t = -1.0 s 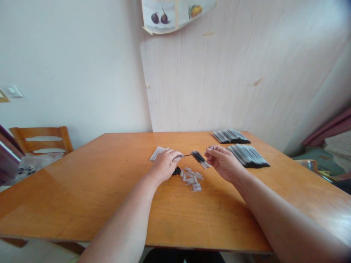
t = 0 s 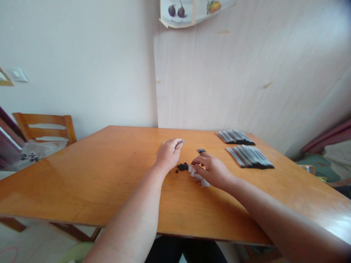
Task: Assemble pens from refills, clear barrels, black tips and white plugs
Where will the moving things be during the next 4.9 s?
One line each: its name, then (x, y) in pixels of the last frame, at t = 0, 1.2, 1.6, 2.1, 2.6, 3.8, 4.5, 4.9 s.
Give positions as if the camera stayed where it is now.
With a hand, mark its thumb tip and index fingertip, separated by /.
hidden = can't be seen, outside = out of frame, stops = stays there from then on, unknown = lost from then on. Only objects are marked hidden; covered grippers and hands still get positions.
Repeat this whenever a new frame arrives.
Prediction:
clear pen barrel: (179, 144) (184, 148) (189, 151) (191, 152) (190, 153) (192, 154) (193, 157) (194, 154)
black pen tip: hidden (198, 150) (201, 150) (200, 151) (199, 152) (199, 153) (190, 139) (188, 141)
left hand: (181, 145)/(184, 142) (187, 148)/(190, 146) (193, 153)/(197, 152) (194, 154)/(197, 154) (195, 156)/(199, 154) (195, 156)/(199, 156) (196, 147)/(194, 147) (192, 144)/(191, 145)
right hand: (197, 166)/(193, 166) (202, 151)/(200, 151) (205, 150)/(203, 149) (201, 153)/(199, 152) (200, 154)/(199, 153) (202, 152)/(201, 156) (197, 155)/(197, 159) (194, 159)/(196, 162)

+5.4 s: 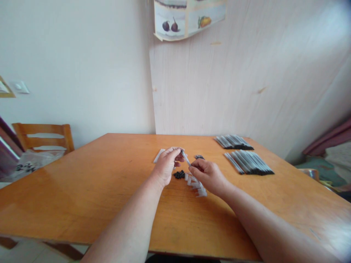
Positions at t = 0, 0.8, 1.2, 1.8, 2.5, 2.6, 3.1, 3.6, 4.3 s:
clear pen barrel: (187, 161) (187, 160) (186, 161) (186, 160) (186, 159) (186, 159) (190, 154) (182, 154) (181, 154)
black pen tip: (182, 150) (181, 150) hidden hidden (177, 147) (177, 147) (182, 142) (169, 142) (170, 142)
left hand: (181, 150)/(182, 152) (182, 151)/(183, 152) (181, 150)/(180, 152) (178, 149)/(176, 149) (177, 149)/(177, 146) (177, 150)/(177, 147) (186, 152)/(189, 152) (180, 149)/(180, 150) (181, 149)/(181, 151)
right hand: (191, 169)/(193, 174) (191, 168)/(193, 175) (188, 170)/(191, 167) (190, 168)/(193, 169) (195, 166)/(192, 174) (196, 167)/(192, 175) (197, 161)/(194, 169) (205, 172)/(205, 172) (207, 179)/(206, 178)

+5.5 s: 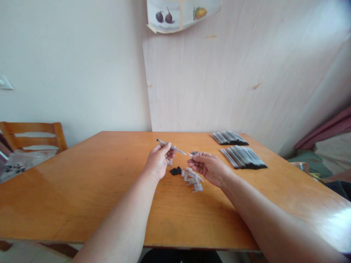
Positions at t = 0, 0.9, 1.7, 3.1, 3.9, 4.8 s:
clear pen barrel: (172, 147) (176, 150) (178, 150) (185, 156) (189, 153) (230, 157)
translucent white pen cap: (192, 155) (192, 156) (192, 155) hidden (181, 146) hidden
left hand: (172, 144)/(170, 146) (177, 146)/(176, 149) (179, 146)/(178, 150) (183, 157)/(187, 153) (170, 150)/(170, 143) (171, 149)/(170, 143)
right hand: (194, 158)/(194, 158) (193, 157)/(194, 158) (194, 157)/(195, 159) (193, 157)/(196, 161) (199, 160)/(201, 163) (243, 159)/(245, 164)

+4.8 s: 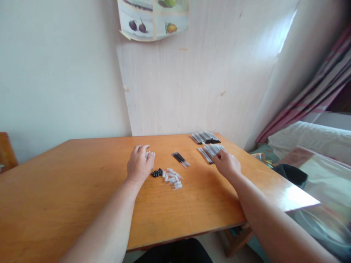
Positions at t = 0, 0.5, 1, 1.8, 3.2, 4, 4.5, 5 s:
clear pen barrel: hidden hidden hidden hidden (158, 163) (157, 161) (152, 153) (145, 154)
left hand: (151, 153)/(150, 147) (150, 154)/(150, 148) (151, 154)/(150, 148) (151, 155)/(151, 153) (143, 155)/(146, 154) (146, 156)/(149, 156) (156, 150)/(157, 154) (144, 144)/(147, 147)
right hand: (215, 156)/(217, 160) (215, 158)/(216, 161) (215, 160)/(216, 162) (210, 156)/(211, 160) (161, 159)/(157, 158) (163, 160)/(161, 161) (159, 155)/(160, 157) (184, 153)/(184, 153)

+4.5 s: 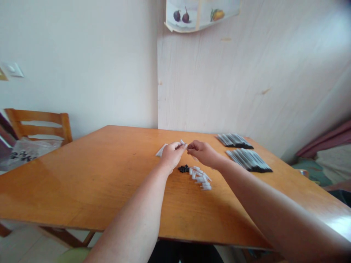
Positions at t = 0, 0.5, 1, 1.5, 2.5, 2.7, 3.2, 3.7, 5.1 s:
clear pen barrel: (182, 147) (176, 147) (174, 149) (175, 150) (180, 147) (182, 148) (183, 150) (185, 152) (187, 151)
black ink refill: hidden hidden hidden (209, 159) (203, 144) (203, 144) (203, 145) (201, 148) hidden
left hand: (188, 144)/(187, 148) (176, 137)/(178, 140) (178, 138)/(178, 142) (180, 139)/(180, 143) (186, 147)/(186, 150) (185, 150)/(187, 149) (186, 152)/(188, 150) (188, 154)/(189, 154) (191, 153)/(192, 153)
right hand: (189, 150)/(189, 152) (213, 153)/(211, 152) (213, 164)/(216, 164) (214, 163)/(216, 165) (216, 141)/(215, 142) (217, 140)/(215, 142) (217, 140)/(215, 142) (216, 140)/(212, 143) (199, 152)/(196, 153)

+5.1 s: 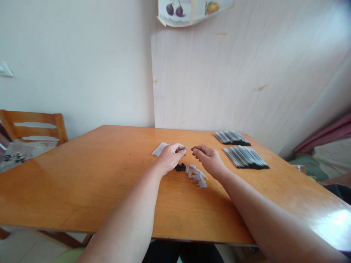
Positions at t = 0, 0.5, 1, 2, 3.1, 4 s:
clear pen barrel: (183, 149) (175, 144) (176, 143) (183, 149) (186, 153) (188, 155)
black pen tip: hidden hidden (181, 170) (195, 148) (194, 150) (195, 154)
left hand: (187, 151)/(187, 152) (178, 142)/(179, 145) (179, 141)/(180, 145) (190, 150)/(190, 152) (192, 155)/(193, 157) (193, 158)/(194, 159)
right hand: (195, 151)/(192, 152) (187, 169)/(182, 169) (184, 172)/(182, 172) (197, 149)/(196, 149) (196, 152)/(195, 151) (194, 152)/(199, 159)

